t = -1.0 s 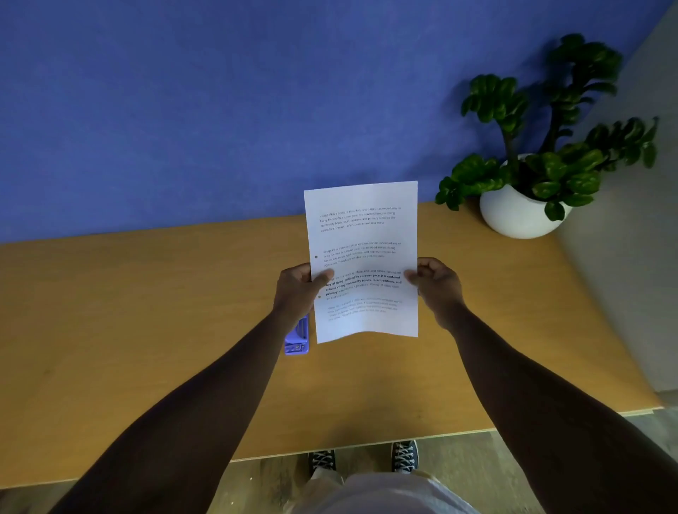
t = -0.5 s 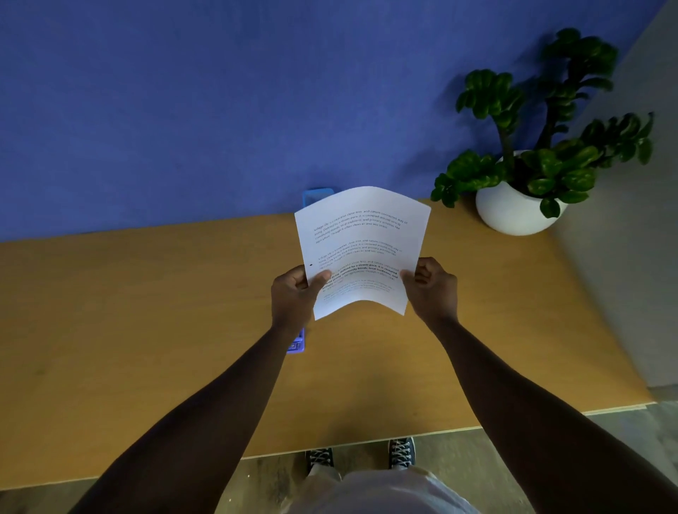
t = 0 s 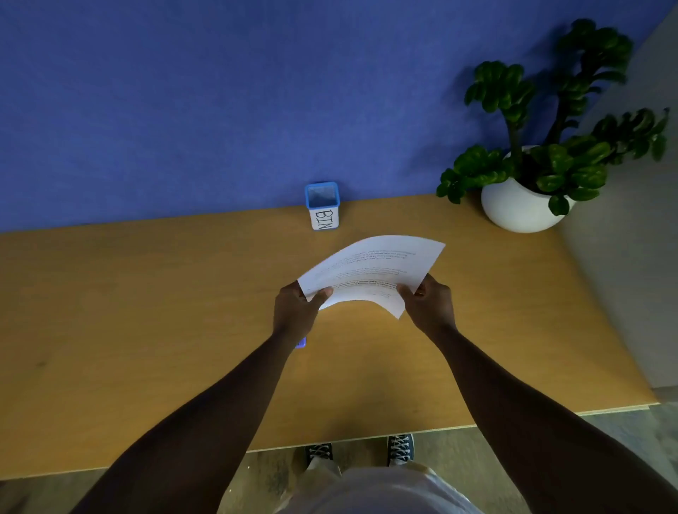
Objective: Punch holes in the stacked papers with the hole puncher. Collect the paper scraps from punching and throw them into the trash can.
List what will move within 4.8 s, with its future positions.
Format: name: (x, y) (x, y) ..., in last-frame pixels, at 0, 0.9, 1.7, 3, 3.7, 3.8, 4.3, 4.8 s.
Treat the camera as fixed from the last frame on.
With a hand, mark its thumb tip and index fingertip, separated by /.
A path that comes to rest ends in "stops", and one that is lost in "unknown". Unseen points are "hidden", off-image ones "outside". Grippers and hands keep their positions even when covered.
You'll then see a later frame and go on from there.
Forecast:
stack of printed white papers: (368, 272) (384, 282) (424, 261) (434, 251) stops
purple hole puncher: (302, 342) (302, 342) (302, 342) (302, 342) (302, 342) (302, 342) (302, 342) (289, 317)
left hand: (329, 289)/(320, 285) (344, 281)/(344, 280) (385, 258)/(385, 255) (385, 253)/(384, 253) (333, 279)/(326, 262) (319, 284)/(311, 269) (286, 309)/(282, 306) (280, 315)/(279, 326)
right hand: (400, 286)/(402, 276) (423, 278)/(428, 270) (471, 252)/(465, 245) (459, 251)/(464, 247) (367, 285)/(374, 271) (360, 289)/(366, 273) (333, 315)/(340, 295) (324, 328)/(336, 305)

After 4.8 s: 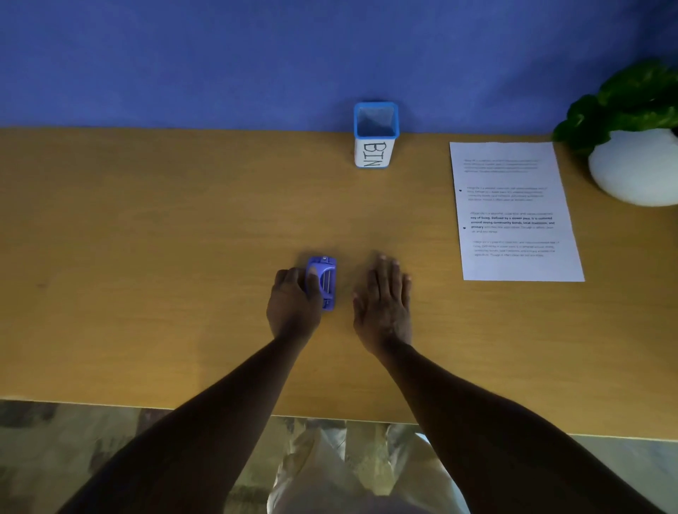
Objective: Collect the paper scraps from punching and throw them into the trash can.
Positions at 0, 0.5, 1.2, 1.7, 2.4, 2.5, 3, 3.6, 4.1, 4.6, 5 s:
purple hole puncher: (322, 282) (313, 275) (214, 270) (219, 271) (217, 269) (217, 269) (217, 269) (217, 269) (217, 269) hidden hidden
small clump of white paper scraps: hidden (323, 305) (323, 305) (323, 305) (323, 305) (323, 305) (324, 305) (328, 305) (322, 265) hidden hidden
left hand: (307, 271)/(305, 282) (293, 261)/(294, 271) (193, 253)/(193, 262) (198, 255)/(197, 263) (304, 274)/(305, 269) (314, 281)/(315, 276) (323, 314)/(324, 296) (325, 306)/(324, 302) (320, 264)/(316, 263) (354, 136)/(351, 139) (374, 106)/(370, 110)
right hand: (358, 293)/(375, 265) (359, 291)/(378, 266) (358, 293)/(378, 267) (359, 292)/(378, 267) (331, 266)/(329, 261) (330, 266)/(326, 261) (331, 262)/(332, 262) (331, 263)/(334, 263) (344, 246)/(344, 246) (380, 126)/(378, 130) (391, 104)/(383, 108)

